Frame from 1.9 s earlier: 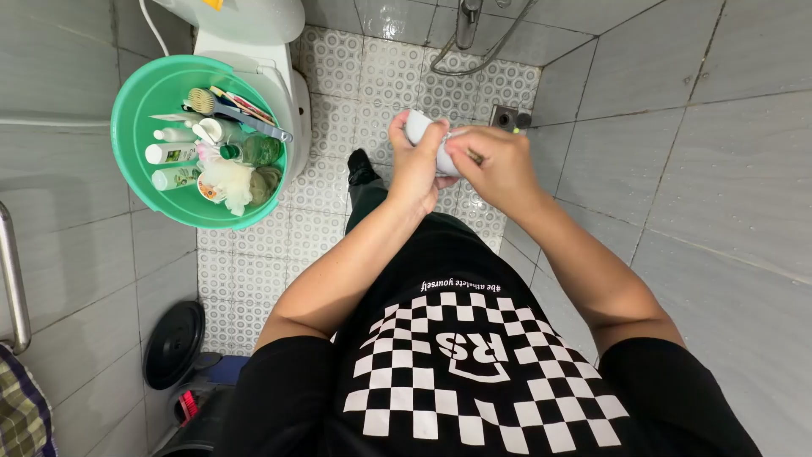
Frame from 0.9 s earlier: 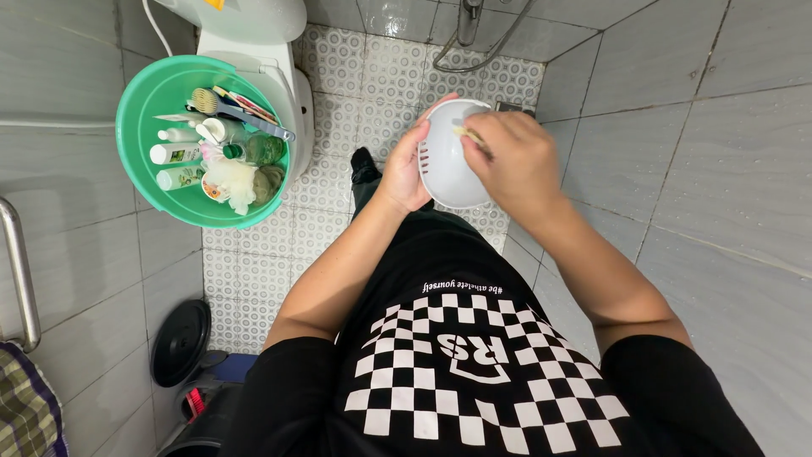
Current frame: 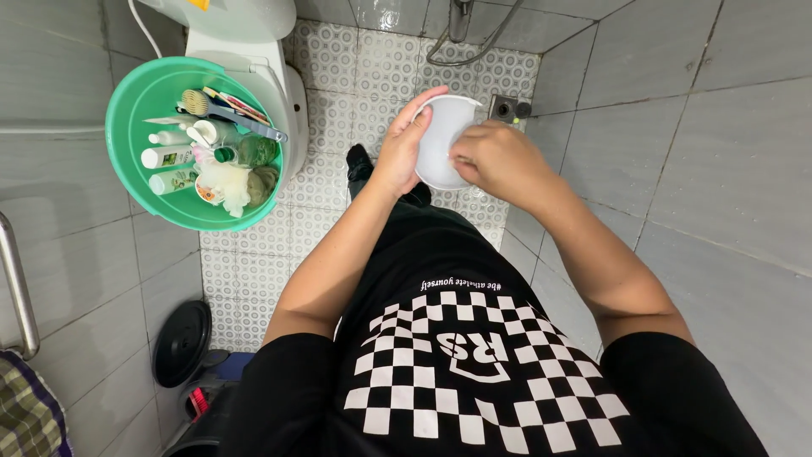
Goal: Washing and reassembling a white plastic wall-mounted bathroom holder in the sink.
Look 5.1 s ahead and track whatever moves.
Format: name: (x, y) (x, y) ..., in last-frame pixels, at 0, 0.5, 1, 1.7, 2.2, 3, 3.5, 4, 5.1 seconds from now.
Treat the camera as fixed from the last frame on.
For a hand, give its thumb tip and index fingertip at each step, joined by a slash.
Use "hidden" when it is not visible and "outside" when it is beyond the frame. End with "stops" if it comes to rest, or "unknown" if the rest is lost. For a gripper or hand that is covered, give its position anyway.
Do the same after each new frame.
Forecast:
pale gray plastic holder cup: (445, 142) (456, 146) (514, 136) (708, 53) (785, 8) (762, 3) (551, 94) (472, 117) (486, 80)
worn brown scrubbing sponge: (479, 130) (487, 128) (542, 123) outside outside outside outside hidden hidden
metal faucet lever: hidden hidden outside outside outside outside outside (535, 7) outside
left hand: (429, 108)/(446, 90) (443, 129)/(451, 98) (505, 116)/(518, 85) (715, 17)/(720, 0) outside outside (544, 77)/(551, 65) (465, 94)/(465, 94) (483, 53)/(486, 41)
right hand: (459, 168)/(456, 160) (482, 118)/(493, 96) (623, 94)/(625, 68) outside outside outside (620, 45)/(616, 38) (572, 12)/(561, 14) (506, 69)/(499, 68)

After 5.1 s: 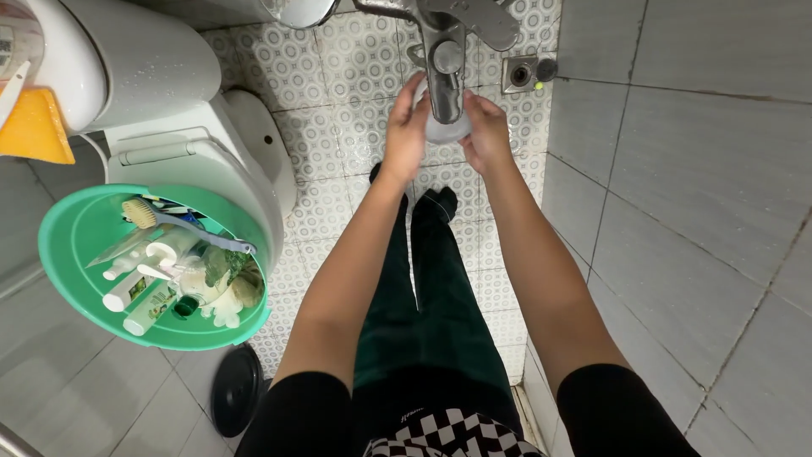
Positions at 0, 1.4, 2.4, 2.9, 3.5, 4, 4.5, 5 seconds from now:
pale gray plastic holder cup: (443, 124) (415, 108) (445, 125) (423, 92) (456, 117) (483, 97) (444, 107) (408, 115)
left hand: (427, 98)/(426, 74) (416, 128)/(395, 90) (421, 88)/(458, 83) (426, 102)/(435, 92) (440, 81)/(434, 68) (449, 79)/(437, 63) (421, 79)/(418, 70) (357, 89)/(376, 81)
right hand: (470, 95)/(460, 92) (434, 82)/(436, 75) (464, 143)/(459, 111) (438, 113)/(447, 87) (480, 81)/(462, 84) (526, 95)/(493, 76) (477, 86)/(483, 63) (406, 77)/(410, 92)

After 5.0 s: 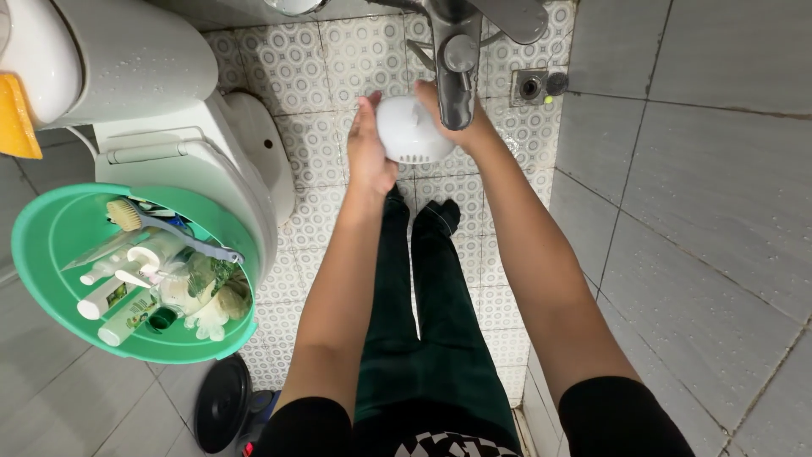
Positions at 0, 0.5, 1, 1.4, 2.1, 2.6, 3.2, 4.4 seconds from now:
pale gray plastic holder cup: (414, 129) (478, 127) (413, 151) (432, 144) (416, 138) (470, 119) (434, 146) (475, 117)
left hand: (361, 101)/(382, 93) (464, 93)/(457, 70) (380, 130)/(394, 124) (407, 107)/(419, 104) (399, 134)/(398, 99) (436, 114)/(449, 104) (418, 129)/(422, 120) (441, 116)/(451, 103)
right hand: (413, 91)/(417, 106) (503, 133)/(487, 126) (436, 109)/(434, 111) (452, 118)/(445, 136) (479, 128)/(482, 99) (510, 104)/(503, 80) (482, 96)/(447, 90) (531, 102)/(491, 98)

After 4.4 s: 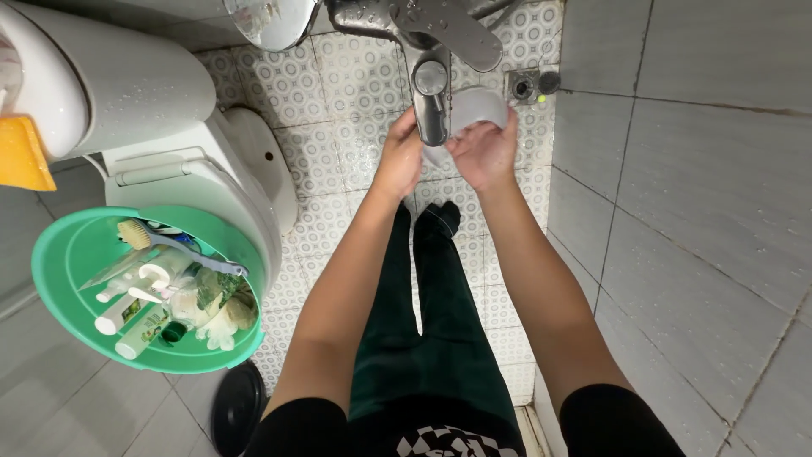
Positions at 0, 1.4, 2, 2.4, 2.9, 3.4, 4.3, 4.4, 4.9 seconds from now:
pale gray plastic holder cup: (467, 121) (496, 201) (731, 165) (685, 117) (436, 210) (377, 222) (365, 197) (374, 191) (382, 164)
white pineapple-shaped backplate: hidden hidden hidden hidden (561, 164) (424, 146) (403, 147) (426, 137) (453, 133)
left hand: (435, 121)/(443, 109) (468, 221)/(458, 162) (702, 163)/(716, 109) (660, 109)/(668, 57) (415, 200)/(417, 175) (364, 199)/(370, 192) (352, 172)/(362, 165) (358, 165)/(370, 156) (370, 144)/(380, 127)
right hand: (521, 104)/(482, 102) (533, 190)/(524, 185) unknown

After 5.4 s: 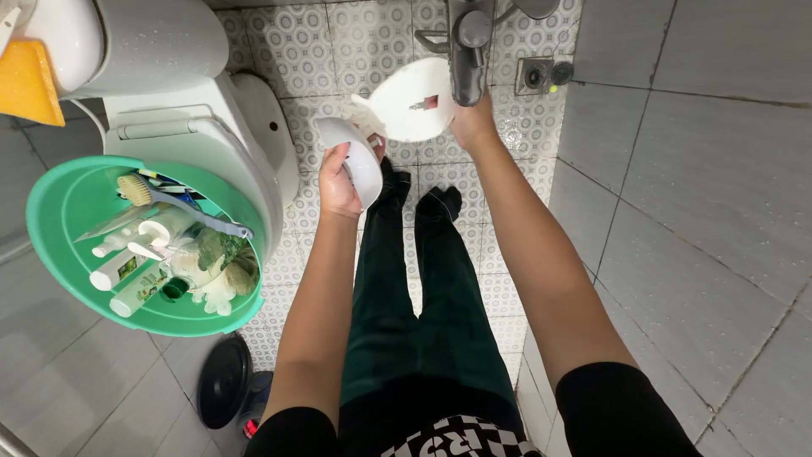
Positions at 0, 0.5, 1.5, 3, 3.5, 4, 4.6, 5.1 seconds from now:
pale gray plastic holder cup: (355, 157) (380, 148) (352, 133) (343, 123) (367, 118) (506, 93) (387, 161) (339, 176)
white pineapple-shaped backplate: (414, 102) (439, 103) (438, 108) (429, 95) (453, 105) (572, 159) (469, 130) (390, 141)
left hand: (346, 144)/(351, 127) (372, 132)/(381, 119) (353, 114)/(375, 112) (347, 107)/(362, 104) (368, 109)/(385, 99) (482, 80)/(485, 76) (392, 144)/(403, 134) (331, 153)/(338, 141)
right hand: (452, 71)/(441, 71) (481, 83)/(475, 78) (478, 125)/(476, 110) (501, 49)/(467, 44) (500, 87)/(482, 85) (616, 157)/(600, 146) (504, 106)/(497, 97) (439, 61)/(431, 88)

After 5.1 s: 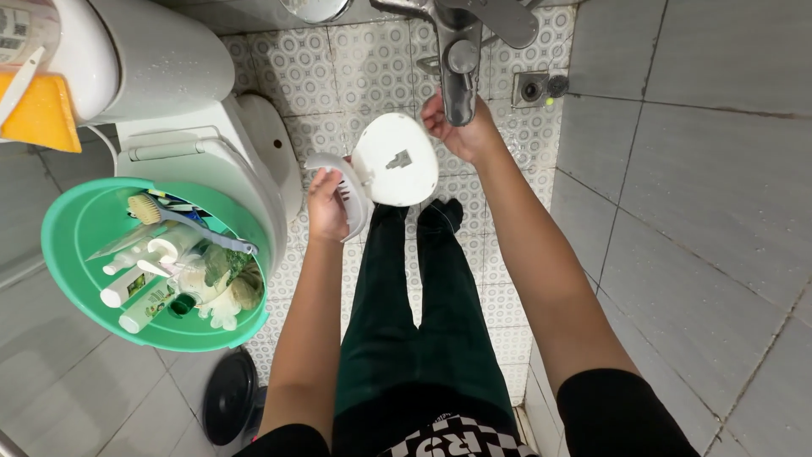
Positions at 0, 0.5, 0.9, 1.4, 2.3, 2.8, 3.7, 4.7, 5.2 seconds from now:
pale gray plastic holder cup: (345, 193) (399, 171) (398, 207) (434, 237) (706, 322) (788, 228) outside outside outside
white pineapple-shaped backplate: (395, 160) (448, 144) (448, 175) (501, 214) outside outside outside outside outside
metal faucet lever: (505, 19) (505, 19) (530, 34) outside stops
left hand: (338, 172)/(345, 160) (386, 142)/(392, 138) (387, 180)/(395, 176) (418, 205)/(429, 199) (699, 307)/(705, 254) (765, 212)/(782, 180) outside outside outside
right hand: (441, 86)/(434, 110) (511, 110)/(511, 100) (511, 111)/(519, 70) (542, 219)/(536, 188) outside outside (811, 369)/outside (794, 349)/outside outside

